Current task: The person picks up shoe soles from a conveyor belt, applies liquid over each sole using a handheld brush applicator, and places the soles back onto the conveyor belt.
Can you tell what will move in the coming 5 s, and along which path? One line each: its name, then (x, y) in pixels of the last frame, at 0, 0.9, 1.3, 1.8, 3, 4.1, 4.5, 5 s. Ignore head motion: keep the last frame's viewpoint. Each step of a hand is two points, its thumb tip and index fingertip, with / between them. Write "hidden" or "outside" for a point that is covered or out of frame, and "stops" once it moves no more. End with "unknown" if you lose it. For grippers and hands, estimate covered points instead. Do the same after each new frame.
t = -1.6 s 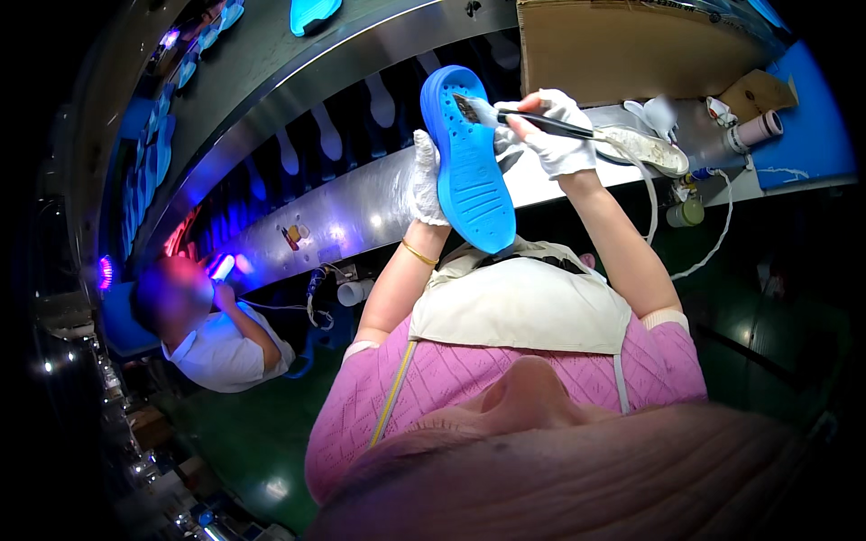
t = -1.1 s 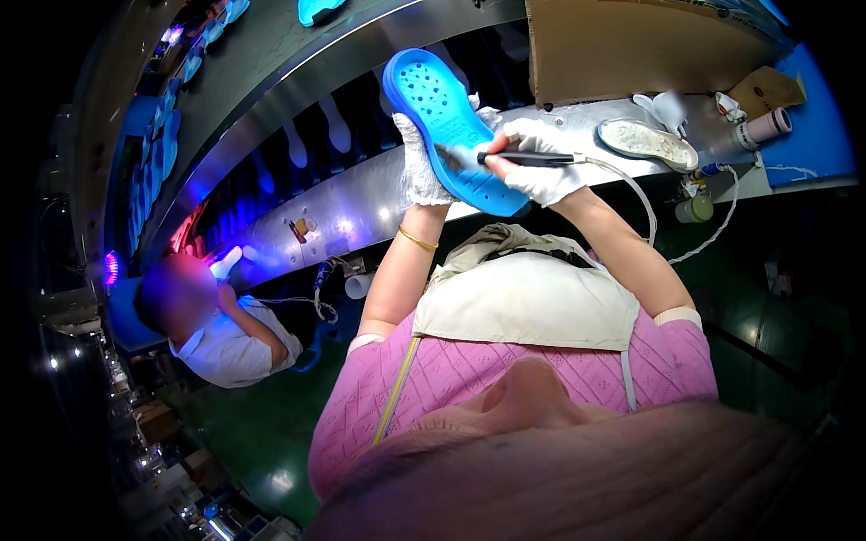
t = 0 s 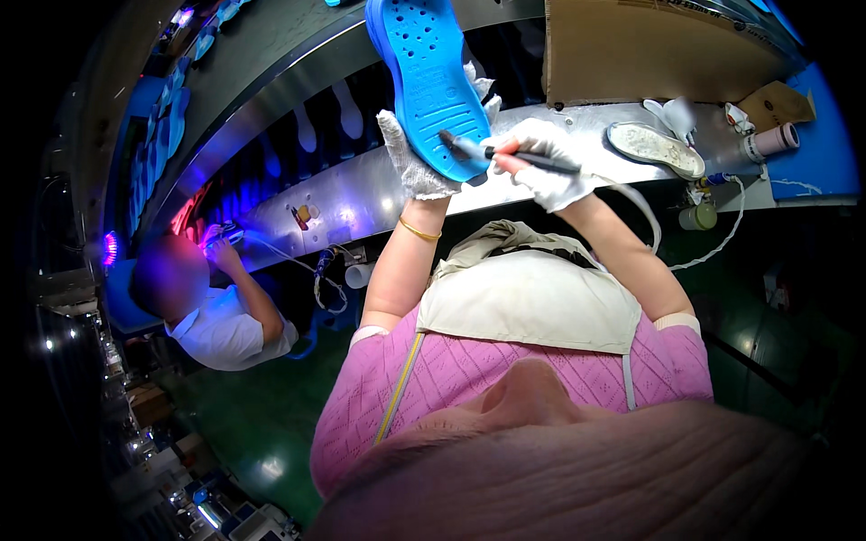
blue shoe sole: (433, 81) (463, 83) (493, 118) (506, 126) (432, 93) (285, 8) stops
blue shoe sole: hidden hidden hidden hidden hidden (180, 108) (191, 114) (200, 93)
black brush applicator with hose: (517, 156) (494, 169) (517, 155) (558, 142) (530, 63) (530, 92) (515, 90) (550, 114)
left hand: (374, 116)/(440, 69) (404, 77)/(452, 78) (463, 80)/(489, 99) (480, 82)/(503, 109) (387, 101)/(436, 82) (247, 90)/(233, 81) (245, 91)/(230, 83) (236, 81)/(226, 72)
right hand: (498, 165)/(499, 155) (487, 178)/(483, 170) (508, 176)/(509, 166) (541, 164)/(544, 157) (526, 80)/(522, 76) (503, 101)/(511, 89) (492, 101)/(498, 89) (531, 126)/(537, 115)

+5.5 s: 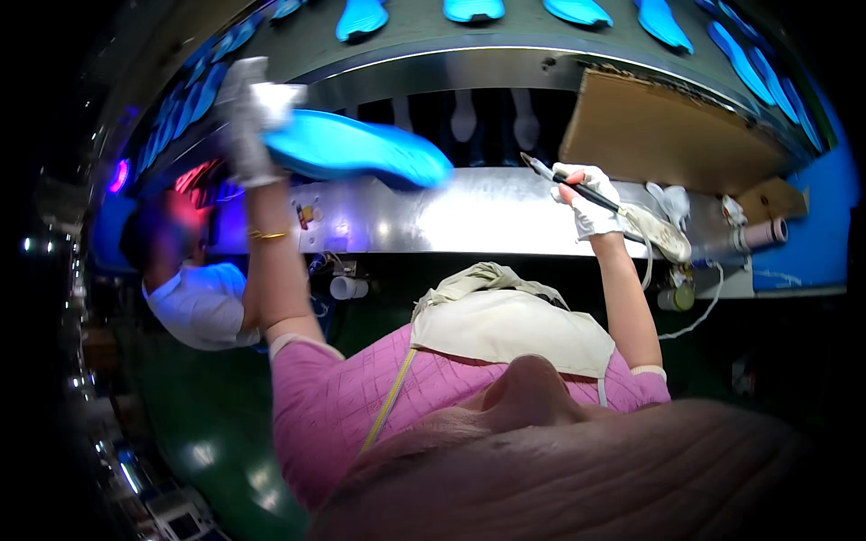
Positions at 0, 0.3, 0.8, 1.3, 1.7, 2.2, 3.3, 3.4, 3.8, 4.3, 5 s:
blue shoe sole: (355, 149) (466, 222) (496, 207) (482, 210) (489, 209) (442, 149) (506, 153) (495, 157) (496, 167) (430, 151) (508, 198)
black brush applicator with hose: (574, 185) (576, 194) (523, 168) (511, 208) (525, 230) (529, 211) (521, 210) (515, 217) (541, 200) (559, 186) (558, 196)
left hand: (257, 87)/(268, 73) (400, 155)/(464, 142) (436, 155)/(492, 150) (429, 145)/(490, 149) (447, 188)/(495, 192) (386, 163)/(484, 127) (494, 127)/(513, 138) (499, 124)/(512, 140) (503, 134)/(511, 149) (399, 118)/(455, 125) (457, 154)/(522, 157)
right hand: (561, 190)/(569, 183) (552, 196)/(563, 187) (508, 173)/(515, 164) (499, 213)/(506, 203) (517, 231)/(520, 226) (508, 218)/(512, 214) (512, 226)/(512, 219) (510, 225)/(509, 219) (523, 216)/(528, 208) (548, 192)/(556, 180) (535, 201)/(546, 192)

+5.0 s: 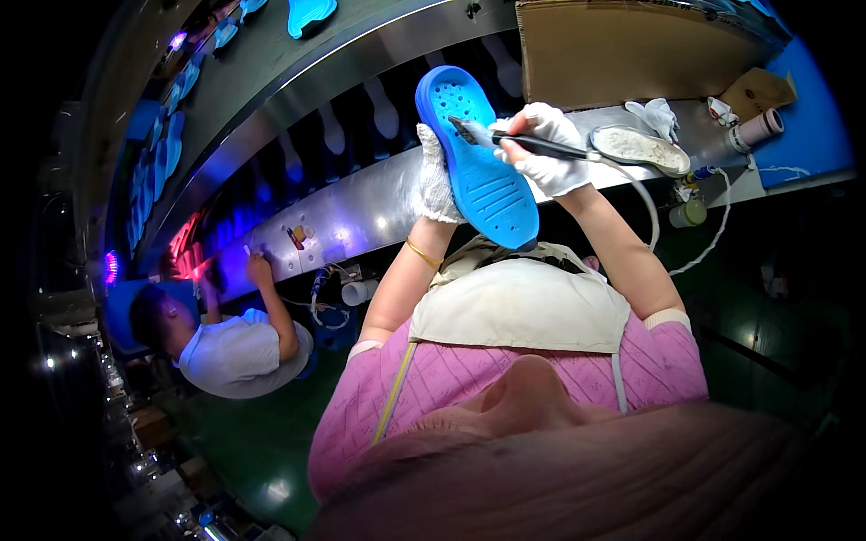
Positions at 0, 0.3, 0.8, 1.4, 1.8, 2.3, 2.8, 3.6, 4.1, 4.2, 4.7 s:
blue shoe sole: (476, 158) (459, 145) (442, 139) (426, 103) (410, 99) (408, 94) (483, 115) (465, 107) (464, 111) (457, 113) (465, 135)
black brush applicator with hose: (522, 141) (503, 166) (513, 162) (510, 165) (499, 183) (511, 203) (494, 186) (529, 159) (514, 143) (485, 173) (535, 56)
left hand: (411, 132)/(477, 114) (399, 122)/(461, 102) (376, 124)/(446, 98) (372, 137)/(433, 88) (360, 127)/(424, 82) (352, 107)/(429, 73) (433, 91)/(466, 103) (414, 97)/(475, 99) (405, 118)/(469, 98) (406, 119)/(467, 101) (414, 136)/(479, 129)
right hand: (500, 154)/(508, 141) (488, 180)/(494, 165) (499, 167)/(498, 159) (492, 175)/(494, 169) (486, 190)/(487, 180) (498, 208)/(497, 203) (496, 200)/(490, 192) (515, 168)/(516, 160) (487, 160)/(491, 146) (471, 181)/(473, 166) (515, 63)/(519, 59)

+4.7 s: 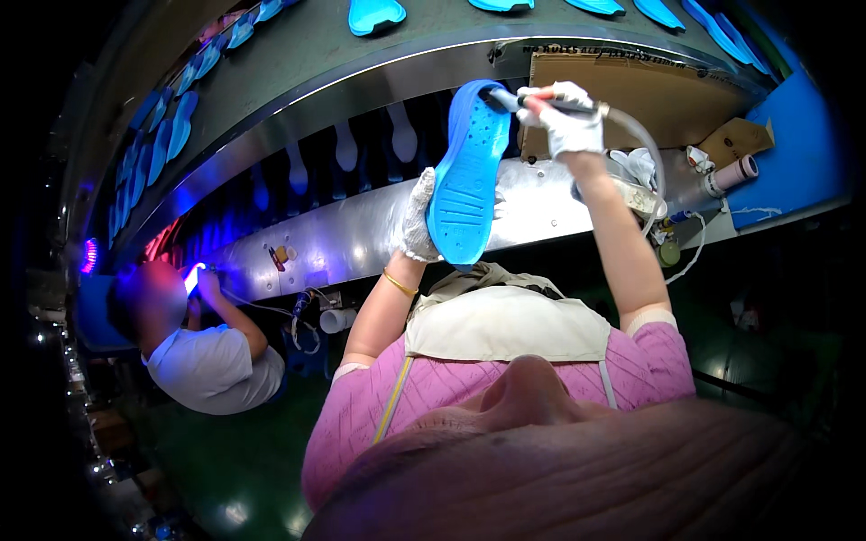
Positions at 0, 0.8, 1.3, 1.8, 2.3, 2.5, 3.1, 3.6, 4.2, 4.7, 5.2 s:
blue shoe sole: (468, 172) (300, 58) (280, 45) (280, 45) (280, 45) (280, 45) (280, 45) (280, 45) (280, 45) hidden hidden
blue shoe sole: (181, 124) (181, 124) (176, 124) (175, 144) (346, 241) (416, 227) (445, 215) (426, 218) (435, 207) (383, 162) (391, 151)
black brush applicator with hose: (541, 103) (484, 121) (504, 146) (475, 156) (513, 156) (533, 164) (477, 175) (468, 216) (484, 227) (475, 211) (487, 214)
left hand: (422, 167)/(480, 166) (268, 73)/(333, 49) (208, 122)/(198, 101) (195, 142)/(185, 142) (271, 159)/(311, 167) (349, 175)/(417, 160) (380, 175)/(438, 151) (368, 167)/(431, 154) (390, 198)/(441, 178) (329, 187)/(407, 122) (326, 192)/(424, 124)
right hand: (522, 108)/(526, 105) (478, 134)/(484, 128) (489, 153)/(497, 147) (469, 163)/(473, 151) (499, 161)/(504, 146) (512, 168)/(521, 154) (459, 181)/(467, 167) (460, 220)/(463, 210) (480, 228)/(482, 220) (466, 217)/(468, 212) (477, 218)/(481, 209)

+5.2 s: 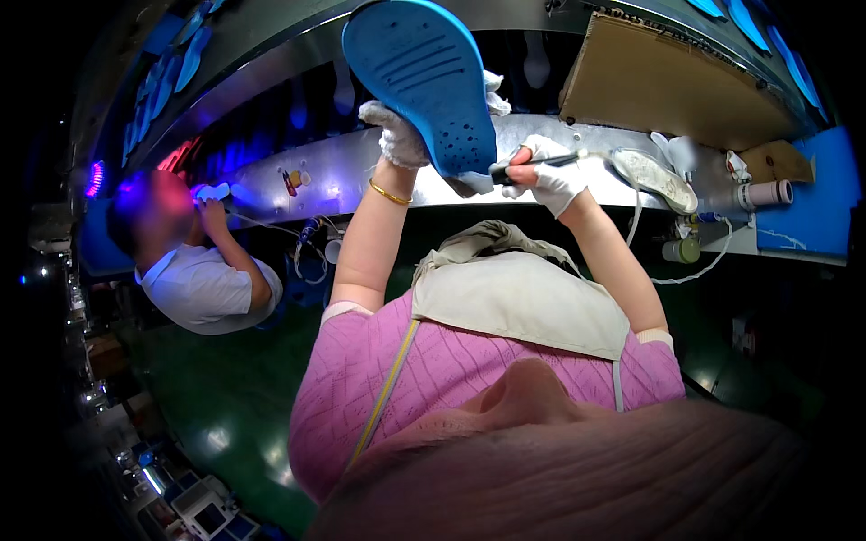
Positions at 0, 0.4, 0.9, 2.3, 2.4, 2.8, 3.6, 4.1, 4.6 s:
blue shoe sole: (426, 84) (498, 100) (488, 112) (490, 126) (486, 121) (466, 113) (449, 65) (445, 66) (514, 92)
black brush applicator with hose: (520, 169) (519, 173) (519, 165) (530, 160) (522, 160) (522, 170) (505, 173) (512, 190) (502, 164)
left hand: (346, 120)/(467, 62) (453, 87)/(500, 81) (492, 67)/(503, 84) (433, 91)/(501, 89) (428, 88)/(498, 85) (408, 80)/(475, 72) (382, 90)/(465, 54) (381, 59)/(466, 45) (470, 56)/(508, 78)
right hand: (508, 171)/(514, 163) (508, 185)/(511, 176) (511, 176)/(514, 168) (512, 163)/(520, 152) (507, 169)/(512, 158) (511, 172)/(509, 165) (496, 174)/(498, 168) (504, 203)/(502, 192) (500, 172)/(499, 164)

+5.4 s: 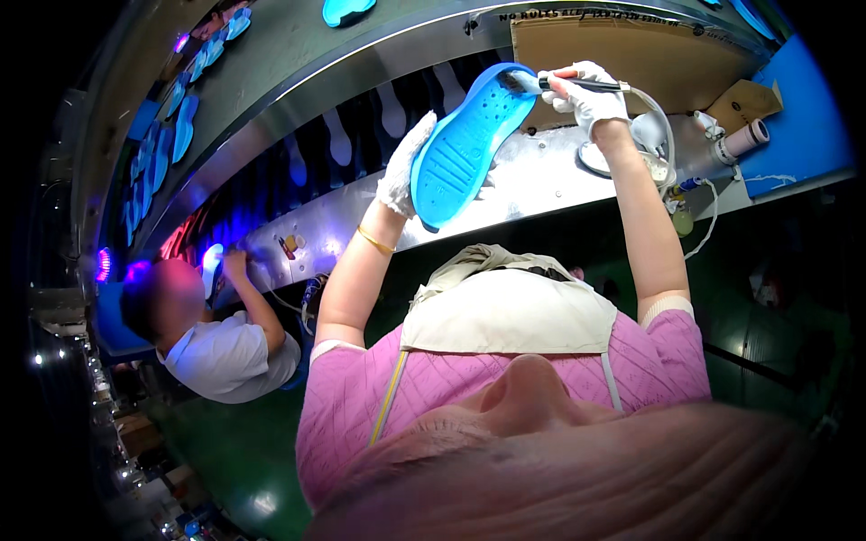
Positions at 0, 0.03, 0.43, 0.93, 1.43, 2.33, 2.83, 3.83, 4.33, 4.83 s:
blue shoe sole: (470, 143) (468, 144) (438, 134) (415, 130) (272, 63) (291, 35) stops
blue shoe sole: (184, 127) (184, 127) (184, 127) (184, 127) (184, 127) (184, 127) (184, 127) (321, 201) (450, 184) (432, 192)
black brush applicator with hose: (566, 84) (558, 86) (499, 141) (490, 89) (434, 110) (455, 99) (454, 115) (501, 131) (487, 123) (467, 177)
left hand: (428, 121)/(484, 138) (427, 121)/(483, 136) (398, 128)/(438, 124) (369, 140)/(413, 119) (243, 80)/(294, 54) (199, 143)/(191, 127) (289, 79)/(246, 56) (227, 146)/(263, 160) (374, 144)/(433, 119) (363, 148)/(432, 129)
right hand: (543, 85)/(546, 80) (536, 95)/(539, 89) (500, 155)/(500, 149) (476, 112)/(475, 107) (422, 122)/(424, 109) (447, 104)/(450, 92) (448, 119)/(450, 107) (487, 134)/(493, 124) (467, 126)/(475, 118) (450, 190)/(454, 179)

